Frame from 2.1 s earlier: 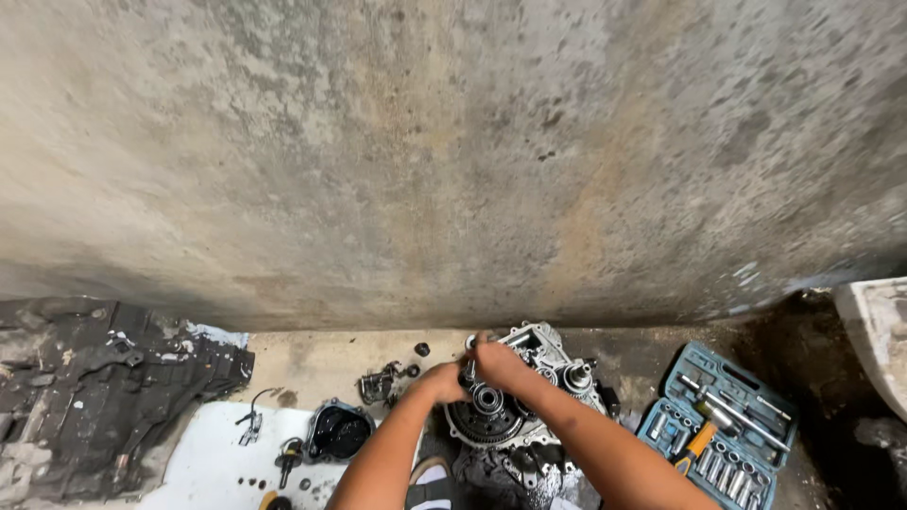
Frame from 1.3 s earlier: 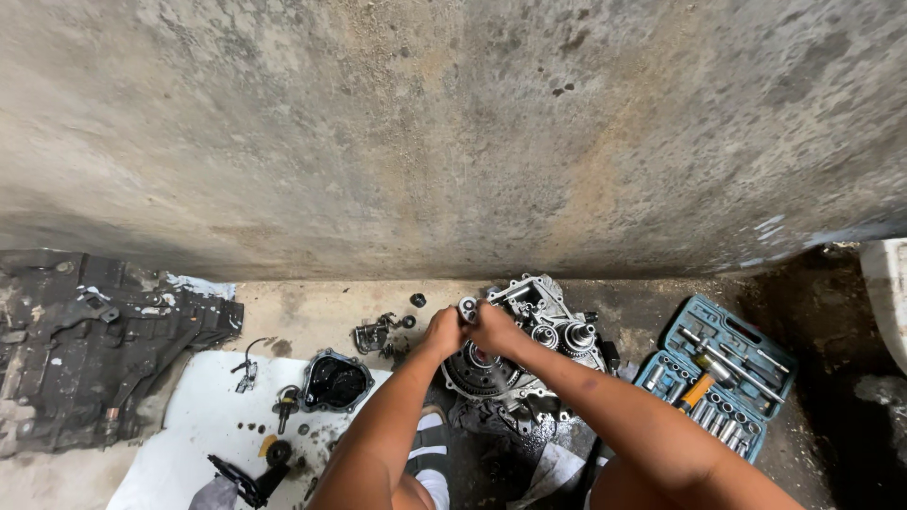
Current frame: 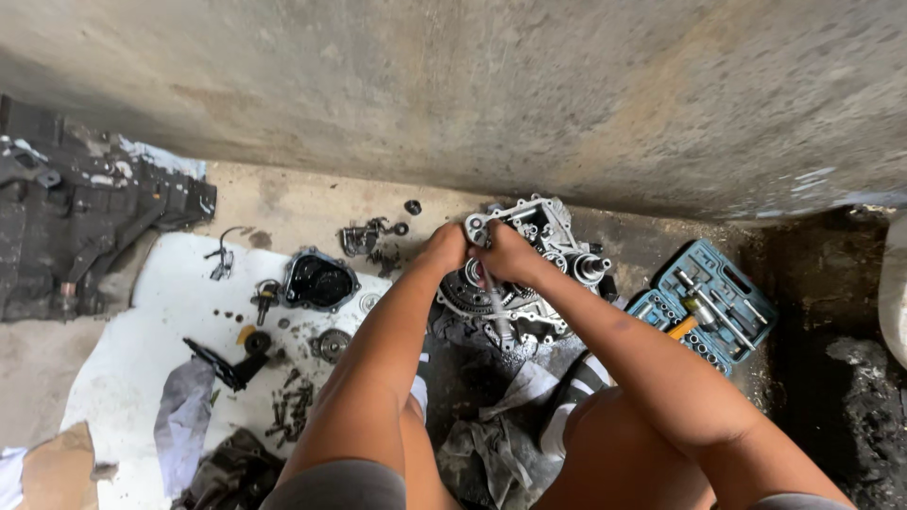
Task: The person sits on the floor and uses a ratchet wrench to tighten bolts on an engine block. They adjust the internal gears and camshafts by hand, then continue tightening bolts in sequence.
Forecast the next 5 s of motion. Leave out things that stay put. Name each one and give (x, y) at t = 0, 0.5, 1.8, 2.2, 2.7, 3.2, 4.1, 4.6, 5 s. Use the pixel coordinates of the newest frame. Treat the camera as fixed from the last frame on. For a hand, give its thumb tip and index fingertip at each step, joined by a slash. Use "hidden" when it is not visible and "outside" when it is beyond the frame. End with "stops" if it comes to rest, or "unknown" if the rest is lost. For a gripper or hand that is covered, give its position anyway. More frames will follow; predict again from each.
chrome ratchet wrench with extension: (480, 246) (484, 224) (481, 234) (473, 251) (477, 244) (481, 241) (476, 240) (461, 233) (451, 252)
left hand: (474, 239)/(467, 239) (469, 239)/(470, 232) (471, 250)/(469, 245) (472, 258)/(466, 245) (469, 251)/(465, 242) (473, 257)/(470, 253) (474, 256)/(468, 242) (465, 249)/(457, 241) (466, 231)/(461, 240)
right hand: (473, 253)/(480, 235) (505, 235)/(473, 203) (503, 241)/(471, 212) (471, 264)/(474, 246) (487, 260)/(489, 233) (497, 243)/(478, 227) (489, 242)/(474, 223) (479, 236)/(472, 215) (457, 273)/(465, 248)

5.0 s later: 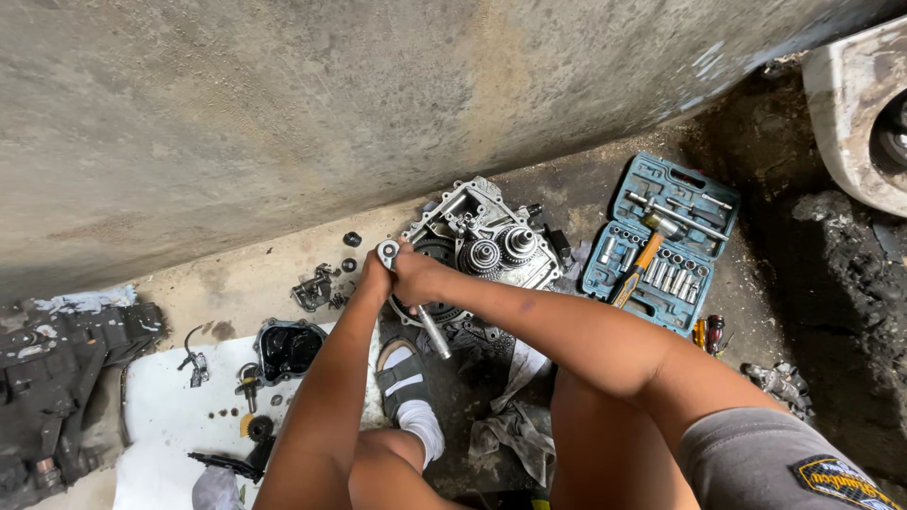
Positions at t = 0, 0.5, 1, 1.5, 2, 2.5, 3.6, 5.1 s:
chrome ratchet wrench with extension: (397, 268) (396, 252) (401, 250) (396, 253) (407, 257) (405, 267) (394, 261) (395, 262)
left hand: (406, 240)/(407, 250) (413, 255)/(408, 247) (415, 247)/(410, 247) (420, 255)/(409, 253) (422, 264)/(410, 247) (414, 239)/(415, 240) (413, 261)/(405, 263) (412, 270)/(408, 274)
right hand: (406, 289)/(407, 260) (413, 247)/(407, 235) (425, 267)/(414, 246) (422, 274)/(417, 254) (415, 255)/(406, 242) (410, 292)/(417, 264) (413, 262)/(396, 242) (418, 287)/(413, 245)

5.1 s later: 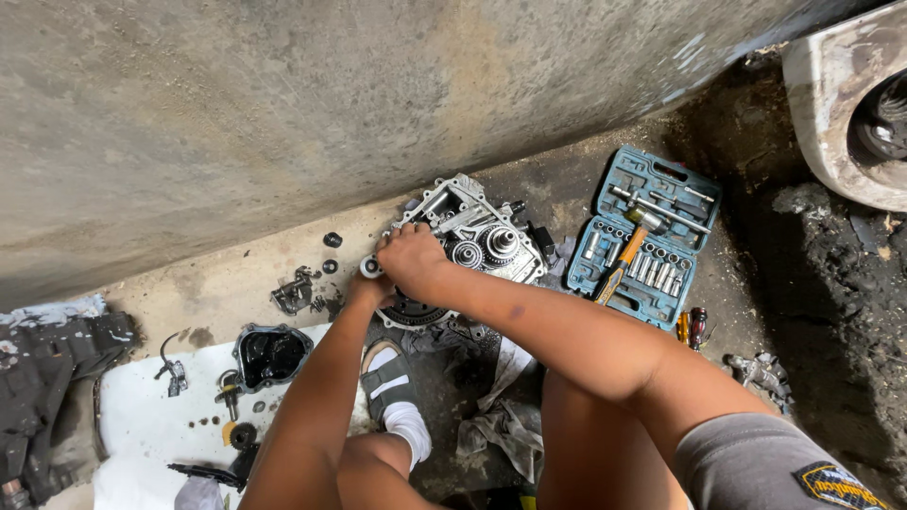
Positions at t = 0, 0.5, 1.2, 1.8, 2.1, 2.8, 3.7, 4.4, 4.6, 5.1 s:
chrome ratchet wrench with extension: (377, 264) (379, 267) (398, 246) (409, 269) (418, 254) (403, 234) (548, 158) (520, 141) (522, 134) (542, 172)
left hand: (396, 270)/(392, 274) (392, 264)/(381, 273) (408, 251)/(399, 240) (403, 259)/(399, 255) (408, 251)/(404, 253) (397, 236)/(397, 243) (393, 257)/(401, 248) (394, 246)/(377, 258) (402, 278)/(391, 296) (475, 370)/(477, 385)
right hand: (401, 289)/(395, 246) (395, 293)/(399, 270) (411, 241)/(394, 228) (406, 310)/(411, 287) (478, 284)/(455, 269) (472, 267)/(457, 252) (561, 197)/(569, 187) (531, 182)/(534, 183) (535, 185)/(540, 188) (553, 207)/(556, 200)

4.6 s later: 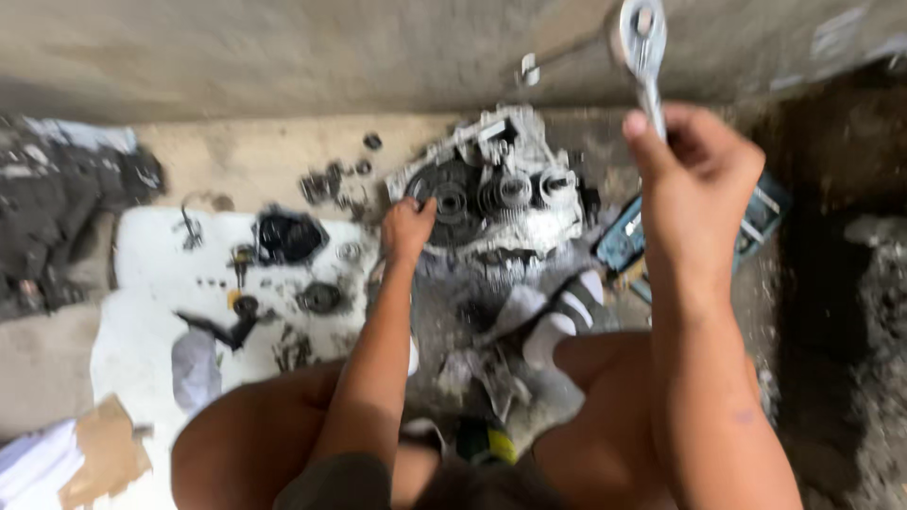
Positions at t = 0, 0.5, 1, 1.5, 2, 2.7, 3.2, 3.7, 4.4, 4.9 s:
chrome ratchet wrench with extension: (641, 57) (654, 106) (687, 110) (680, 119) (694, 126) (700, 124) (692, 115) (688, 117) (746, 181) (771, 279)
left hand: (435, 198)/(419, 214) (481, 309)/(477, 324) (459, 300)/(453, 293) (461, 312)/(452, 300) (458, 307)/(453, 300) (465, 314)/(458, 299) (470, 314)/(465, 298) (486, 314)/(481, 298) (495, 322)/(490, 295) (497, 325)/(496, 306)
right hand: (633, 122)/(636, 128) (649, 150)/(655, 144) (679, 153)/(685, 147) (680, 168)/(691, 153) (689, 165)/(698, 155) (695, 162)/(707, 151) (693, 164)/(705, 151) (691, 172)/(705, 159) (552, 333)/(554, 319) (558, 363)/(552, 360)

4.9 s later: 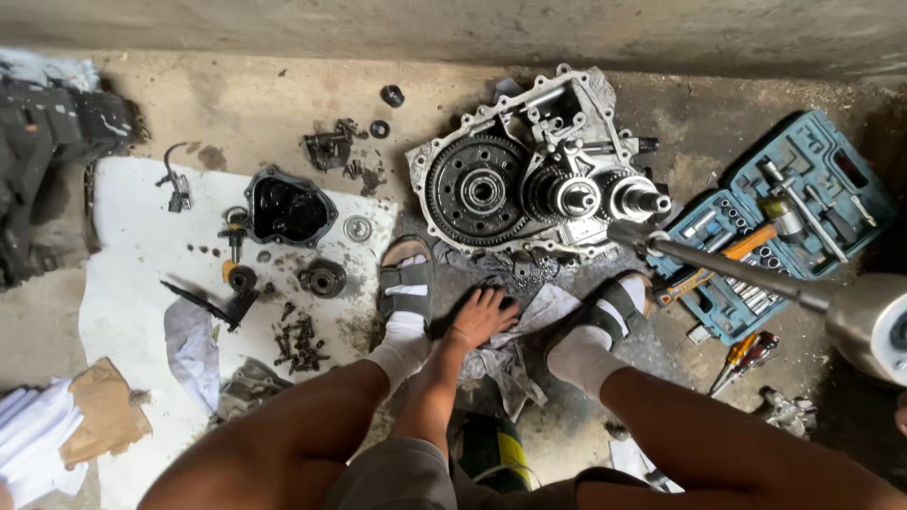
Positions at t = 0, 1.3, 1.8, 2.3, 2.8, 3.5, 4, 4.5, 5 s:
chrome ratchet wrench with extension: (867, 323) (852, 291) outside outside outside outside outside outside (813, 109)
handful of dark bolts: (497, 297) (503, 285) (487, 332) (484, 320) (502, 308) (460, 338) (496, 314) (499, 309) (444, 311)
left hand: (520, 319)/(521, 297) (531, 273)/(529, 276) (484, 302)/(502, 303) (493, 271)/(499, 294) (524, 297)/(506, 296) (483, 318)/(486, 325) (525, 313)/(509, 306) (525, 303)/(509, 297) (461, 315)/(442, 312)
right hand: (584, 372)/(577, 366) (834, 365)/(840, 348) outside outside outside outside outside outside (774, 209)/(766, 188)

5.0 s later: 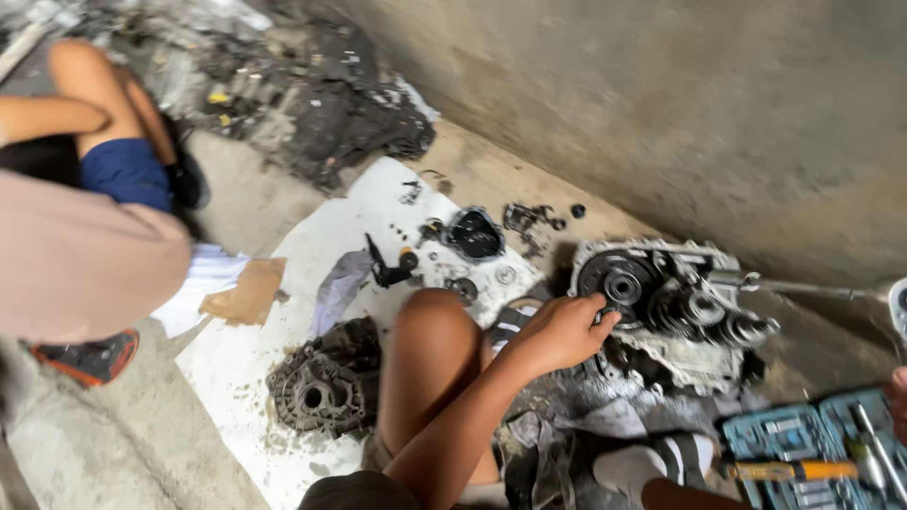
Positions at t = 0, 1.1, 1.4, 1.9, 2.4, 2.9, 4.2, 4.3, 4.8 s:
chrome ratchet wrench with extension: (886, 300) (505, 226) (522, 227) (510, 232) (508, 230) (536, 233) outside outside hidden
handful of dark bolts: (602, 313) (407, 253) (404, 226) stops
left hand: (616, 317)/(594, 319) (415, 249)/(414, 264) (412, 229)/(402, 227) (414, 240)/(403, 223) (413, 251)/(390, 231) (384, 267)/(357, 259) (604, 273)/(599, 239) (635, 289)/(630, 255) (606, 326)/(594, 302)
right hand: (851, 352)/(848, 345) (521, 238)/(526, 228) (538, 240)/(541, 230) (527, 246)/(530, 235) (524, 245)/(529, 236) (548, 250)/(552, 239) outside outside outside

